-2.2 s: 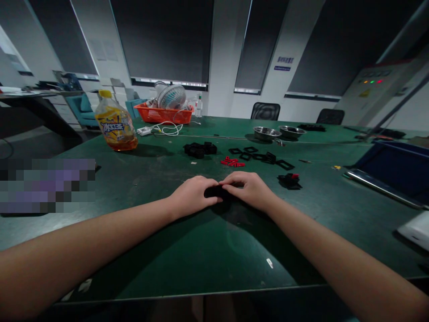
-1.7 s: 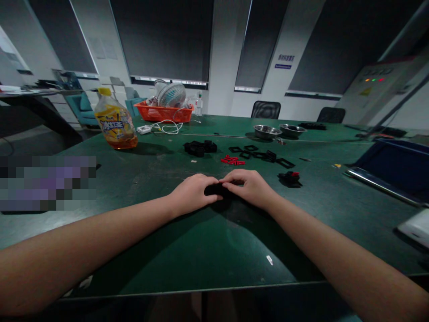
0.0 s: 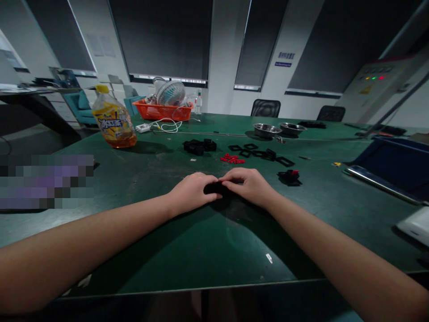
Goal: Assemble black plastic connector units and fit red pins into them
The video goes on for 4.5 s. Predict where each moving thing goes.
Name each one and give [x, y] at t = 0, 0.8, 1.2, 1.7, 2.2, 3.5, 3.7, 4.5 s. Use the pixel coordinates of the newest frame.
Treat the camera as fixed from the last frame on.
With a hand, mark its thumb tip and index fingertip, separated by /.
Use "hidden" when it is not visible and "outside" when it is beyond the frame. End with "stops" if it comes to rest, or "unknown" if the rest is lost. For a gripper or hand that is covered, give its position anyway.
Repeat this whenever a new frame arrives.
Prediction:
black plastic connector unit: [215, 188] [215, 188] [215, 188] [215, 188] [215, 189] [215, 189] [215, 189] [240, 180]
small red pin: [221, 181] [220, 181] [220, 181] [221, 181] [222, 182] [222, 182] [222, 183] [242, 177]
left hand: [219, 196]/[220, 184] [220, 196]/[220, 184] [220, 196]/[220, 184] [219, 196]/[220, 184] [220, 196]/[220, 185] [219, 196]/[220, 186] [219, 197]/[220, 186] [220, 198]/[215, 163]
right hand: [225, 183]/[219, 185] [224, 183]/[220, 185] [225, 183]/[220, 185] [224, 183]/[220, 185] [226, 182]/[220, 182] [226, 183]/[223, 186] [226, 183]/[224, 187] [238, 184]/[238, 177]

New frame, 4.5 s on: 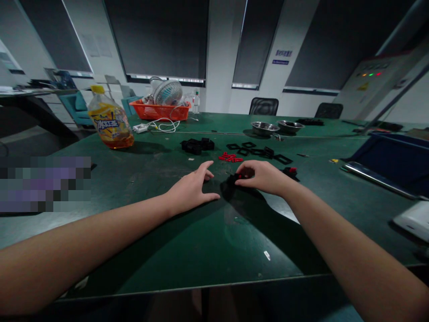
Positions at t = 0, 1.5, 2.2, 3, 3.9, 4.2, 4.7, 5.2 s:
black plastic connector unit: [238, 178] [284, 175] [290, 175] stops
small red pin: [240, 175] hidden [292, 172] stops
black plastic connector body: hidden hidden hidden [192, 147] [198, 147] [199, 152] [197, 156] [192, 158]
left hand: [218, 197]/[213, 162] [218, 197]/[214, 164] [218, 197]/[214, 165] [206, 173]/[204, 159] [198, 152]/[202, 148] [201, 157]/[205, 152] [195, 161]/[200, 155] [190, 162]/[194, 156]
right hand: [236, 183]/[236, 176] [278, 173]/[290, 174] [262, 168]/[259, 164] [255, 173]/[247, 169] [246, 167]/[246, 172] [243, 167]/[247, 174] [244, 168]/[250, 177] [244, 169]/[251, 177]

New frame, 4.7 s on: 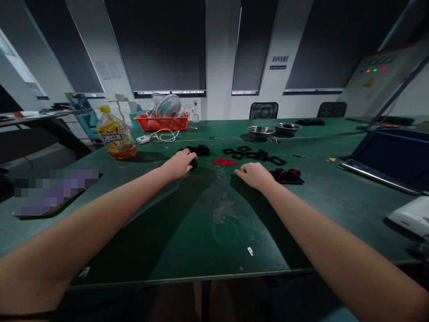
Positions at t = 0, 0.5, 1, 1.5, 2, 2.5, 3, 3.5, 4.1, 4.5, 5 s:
black plastic connector body: [192, 162] [187, 164] [188, 166] [186, 168] [181, 167] [184, 172] [186, 175] [192, 181] [200, 189] stops
left hand: [191, 166]/[195, 161] [186, 167]/[190, 162] [185, 170]/[189, 164] [184, 172]/[185, 165] [182, 171]/[179, 166] [186, 175]/[186, 168] [188, 178]/[188, 169] [196, 185]/[196, 176] [203, 195]/[203, 184] stops

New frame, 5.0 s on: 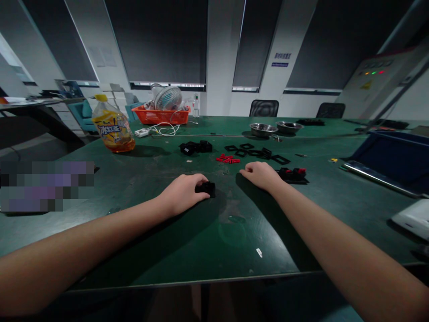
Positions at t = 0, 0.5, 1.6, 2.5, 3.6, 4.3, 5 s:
black rectangular plastic frame: hidden hidden [240, 155] [240, 154] [248, 162] [247, 168] [242, 172]
right hand: [241, 171]/[249, 178] [242, 172]/[250, 178] [246, 163]/[254, 174] [244, 159]/[241, 157] [252, 166]/[248, 166] [250, 175]/[251, 177] [242, 178]/[247, 178]

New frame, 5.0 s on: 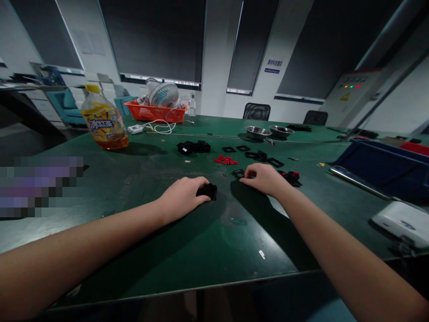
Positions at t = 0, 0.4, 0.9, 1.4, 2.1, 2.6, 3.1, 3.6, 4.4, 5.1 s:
black rectangular plastic frame: [241, 174] [238, 175] [234, 177] [228, 181] [226, 182] [226, 181] [224, 181] [217, 178] [211, 184] [211, 184]
left hand: [209, 197]/[210, 188] [208, 197]/[210, 189] [209, 197]/[210, 188] [212, 197]/[211, 187] [214, 199]/[211, 188] [212, 198]/[210, 189] [213, 199]/[211, 187] [216, 194]/[211, 175] [211, 196]/[208, 183] [212, 196]/[208, 182]
right hand: [241, 179]/[246, 180] [239, 180]/[239, 170] [238, 182]/[235, 175] [231, 188]/[226, 180] [231, 188]/[228, 181] [230, 188]/[227, 180] [230, 187]/[227, 180] [225, 186]/[221, 177] [220, 194]/[213, 184] [221, 195]/[213, 184]

